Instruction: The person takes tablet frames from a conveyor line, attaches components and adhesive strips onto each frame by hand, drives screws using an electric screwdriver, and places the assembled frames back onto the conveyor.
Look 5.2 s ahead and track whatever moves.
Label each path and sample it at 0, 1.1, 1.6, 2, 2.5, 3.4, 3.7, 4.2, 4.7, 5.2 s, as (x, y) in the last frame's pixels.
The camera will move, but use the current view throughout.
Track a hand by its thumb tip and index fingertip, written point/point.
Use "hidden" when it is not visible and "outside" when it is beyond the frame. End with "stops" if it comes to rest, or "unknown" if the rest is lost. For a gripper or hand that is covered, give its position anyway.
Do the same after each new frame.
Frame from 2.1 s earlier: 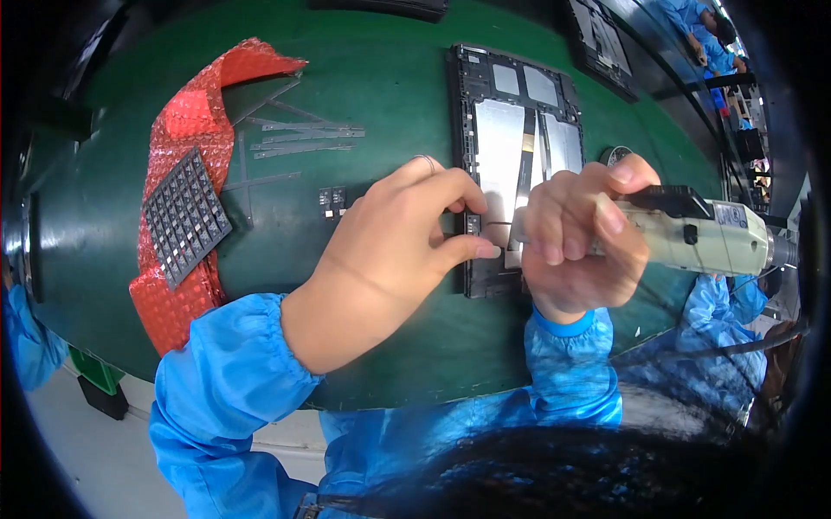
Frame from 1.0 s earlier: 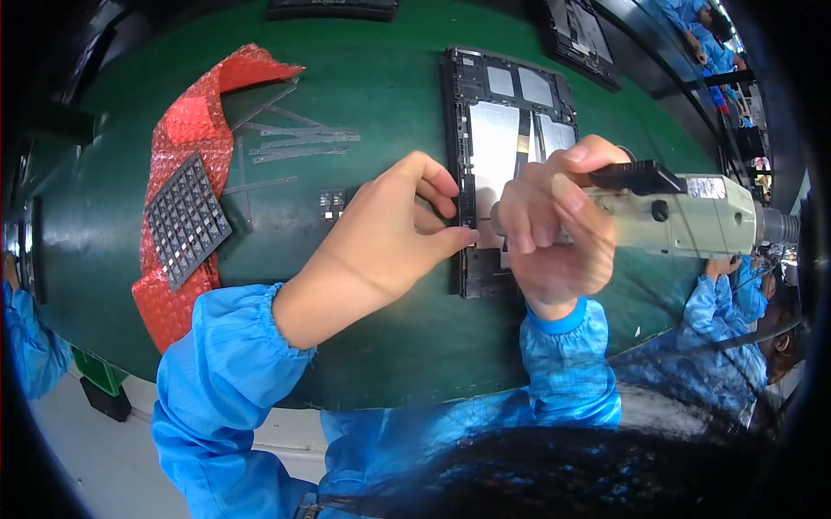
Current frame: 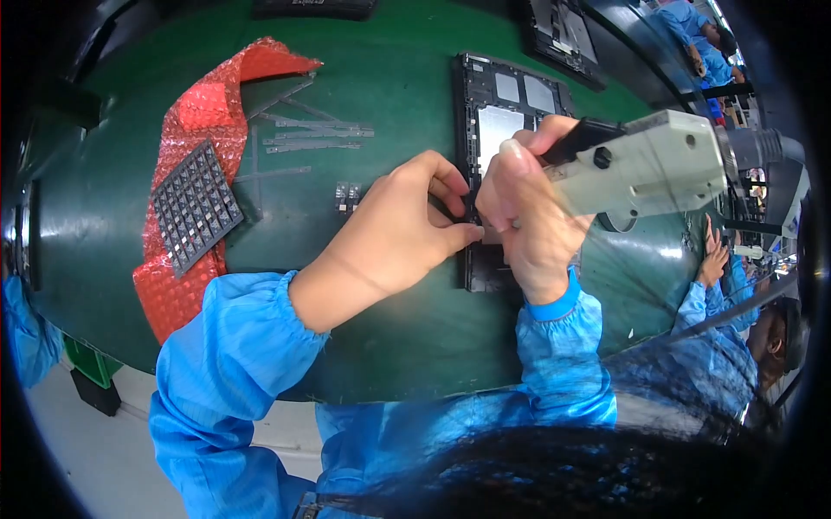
electric screwdriver: (630, 169) (727, 237) (705, 216) (702, 213) (702, 218) (724, 252) (663, 248) (640, 238) stops
right hand: (502, 154)/(517, 143) (697, 201)/(708, 185) (675, 187)/(682, 175) (669, 183)/(677, 174) (668, 188)/(678, 178) (696, 218)/(709, 183) (584, 216)/(607, 165) (557, 211)/(582, 167) (547, 210)/(570, 171) (545, 209)/(568, 173)

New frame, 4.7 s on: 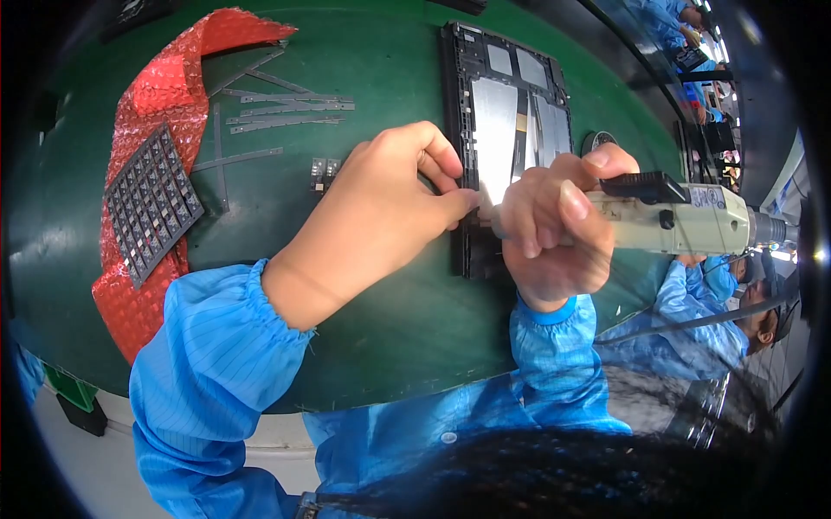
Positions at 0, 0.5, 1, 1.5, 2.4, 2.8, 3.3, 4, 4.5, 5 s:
electric screwdriver: (662, 221) (661, 217) (659, 212) (629, 224) (718, 220) (719, 230) (721, 225) (698, 206) stops
black tablet frame: (510, 143) (510, 143) (510, 143) (520, 130) (533, 3) stops
black tablet frame: (461, 5) (461, 5) (461, 5) (461, 5) (461, 5) outside outside (463, 52) (514, 160) (535, 170)
left hand: (471, 199)/(446, 178) (471, 199)/(443, 178) (464, 197)/(444, 177) (472, 244)/(455, 181) outside outside outside (458, 101)/(394, 63) (521, 262)/(454, 187) (501, 272)/(497, 191)
right hand: (567, 190)/(591, 149) (564, 189)/(588, 151) (547, 179)/(576, 163) (507, 218)/(550, 179) (692, 197)/(696, 176) (697, 208)/(702, 194) (704, 203)/(709, 187) (667, 183)/(675, 170) (667, 181)/(672, 166) (660, 178)/(670, 173)

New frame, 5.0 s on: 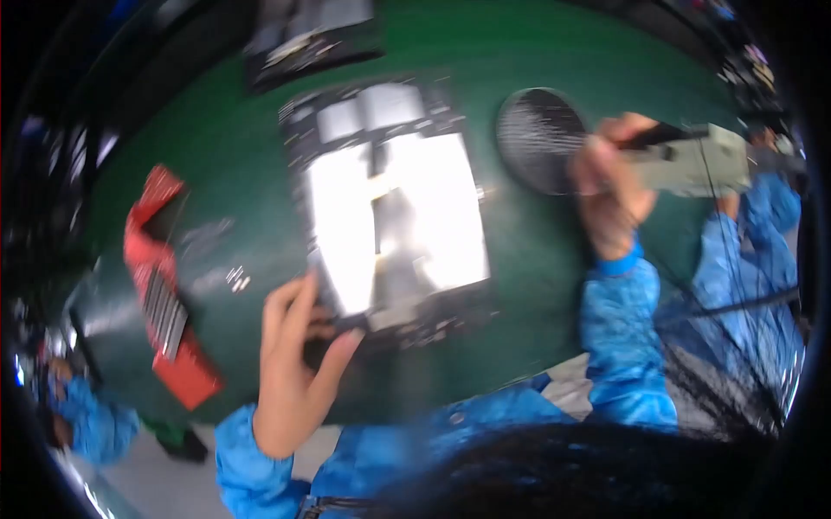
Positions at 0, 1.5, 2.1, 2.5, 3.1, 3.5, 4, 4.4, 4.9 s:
electric screwdriver: (675, 162) (421, 302) (404, 318) (391, 318) (319, 312) (321, 300) (328, 296) (336, 279) (385, 216)
black tablet frame: (387, 214) (293, 264) stops
small circuit board: (243, 276) (297, 280) (341, 278) (336, 285) (336, 289) (335, 287) (332, 286) (332, 289) (331, 293)
left hand: (349, 337)/(315, 274) (277, 308)/(278, 293) (322, 299)/(323, 285) (326, 309)/(308, 289) (325, 309)/(305, 284) (325, 308)/(306, 284) (324, 307)/(305, 286) (324, 307)/(306, 281) (329, 310)/(313, 283)
right hand: (598, 142)/(617, 126) (297, 285)/(294, 221) (313, 292)/(294, 223) (295, 284)/(285, 223) (263, 293)/(261, 242) (259, 289)/(261, 246) (253, 296)/(261, 268) (248, 316)/(248, 276) (259, 310)/(257, 245)

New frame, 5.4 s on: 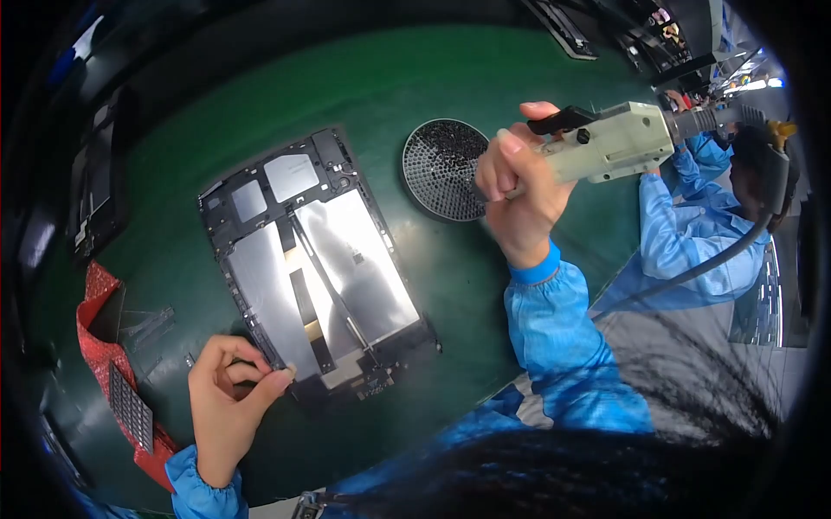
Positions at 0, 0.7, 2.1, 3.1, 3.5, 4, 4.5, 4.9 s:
electric screwdriver: (600, 147) (571, 134) (279, 439) (458, 333) (592, 189) (678, 175) (685, 173) (666, 163)
black tablet frame: (316, 270) (316, 270) (316, 270) (287, 298) (225, 77) (193, 70) stops
left hand: (284, 376)/(256, 361) (285, 377)/(259, 358) (268, 378)/(257, 366) (319, 430)/(252, 377) (216, 170)/(173, 127) (127, 426)/(84, 397) (196, 416)/(153, 372) (571, 79)/(544, 30)
right hand: (512, 134)/(523, 99) (474, 136)/(493, 120) (245, 391)/(236, 364) (286, 370)/(296, 285) (457, 182)/(470, 123) (624, 157)/(624, 124) (628, 150)/(637, 130) (628, 133)/(632, 136)

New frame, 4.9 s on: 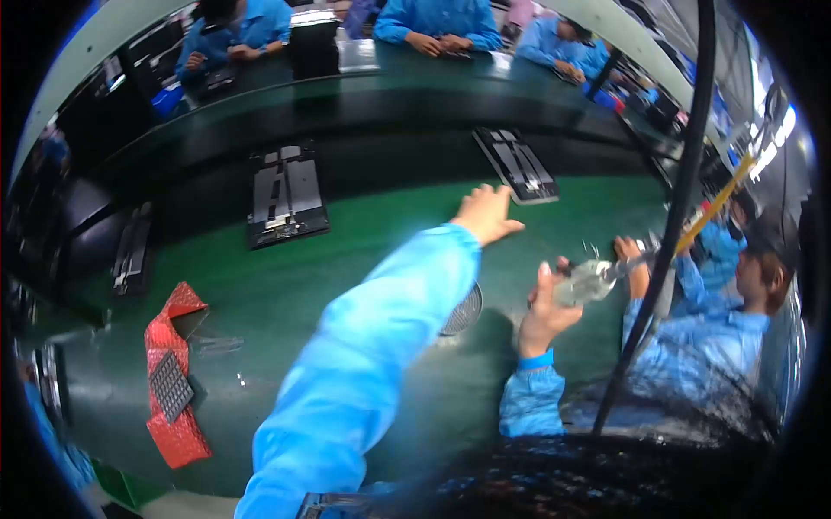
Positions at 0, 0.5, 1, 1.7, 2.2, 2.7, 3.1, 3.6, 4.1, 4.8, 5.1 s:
electric screwdriver: (584, 283) (588, 276) (592, 274) (612, 347) (589, 335) (583, 343) (590, 349) (579, 340) (579, 339) (585, 337) (567, 322)
black tablet frame: (515, 163) (520, 157) (404, 239) (372, 350) stops
small circuit board: (241, 380) (241, 380) (241, 380) hidden hidden (270, 379) (303, 390) (347, 403) (349, 406) (312, 433) (286, 451)
thin grey strip: hidden hidden hidden (270, 389) (295, 377) hidden hidden hidden hidden (279, 391) (279, 391)
left hand: (521, 229)/(506, 191) (527, 176)/(507, 148) (371, 311)/(359, 282) (251, 393)/(242, 373) (258, 382)/(245, 370) (254, 378)/(249, 370) (312, 402)/(313, 392) (328, 396)/(329, 380) (330, 397)/(329, 383) (324, 420)/(318, 406) (303, 433)/(295, 425)
right hand: (547, 266)/(554, 267) (546, 271)/(558, 265) (552, 270)/(567, 264) (557, 332)/(573, 318) (534, 330)/(546, 314) (526, 341)/(538, 320) (536, 347)/(550, 324) (532, 339)/(539, 316) (531, 336)/(543, 314) (534, 326)/(554, 306) (517, 312)/(535, 294)

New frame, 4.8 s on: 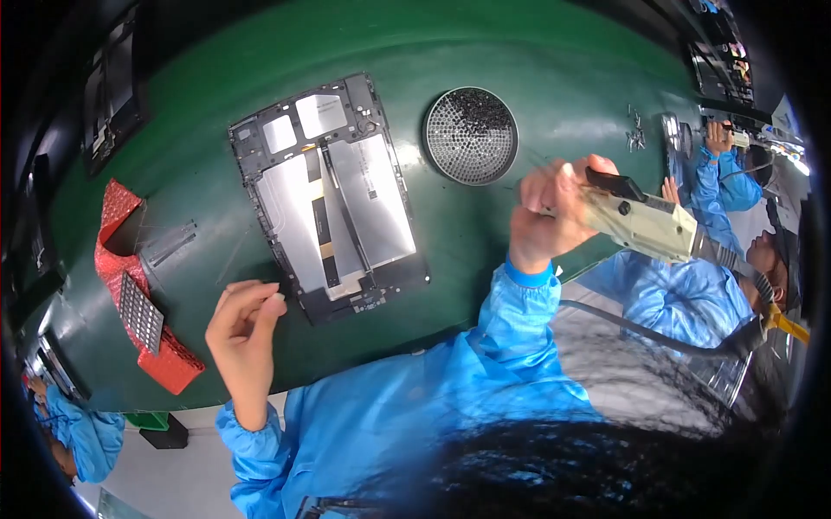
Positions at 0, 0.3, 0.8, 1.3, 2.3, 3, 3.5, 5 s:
electric screwdriver: (634, 218) (612, 181) (591, 171) (597, 164) (296, 323) (263, 323) (274, 312) (599, 169)
small circuit board: (279, 295) (258, 319) (246, 313) (239, 308) (258, 297) (251, 299) (252, 300) (281, 281)
left hand: (276, 300)/(265, 284) (256, 325)/(244, 319) (243, 316)/(243, 304) (253, 315)/(249, 297) (283, 298)/(263, 280) (278, 296)/(258, 285) (277, 297)/(259, 285) (287, 292)/(266, 279)
right hand: (562, 172)/(597, 149) (536, 141)/(568, 119) (511, 136)/(538, 117) (508, 127)/(534, 104) (239, 294)/(246, 254) (233, 294)/(237, 261) (229, 287)/(239, 265) (520, 130)/(550, 108)

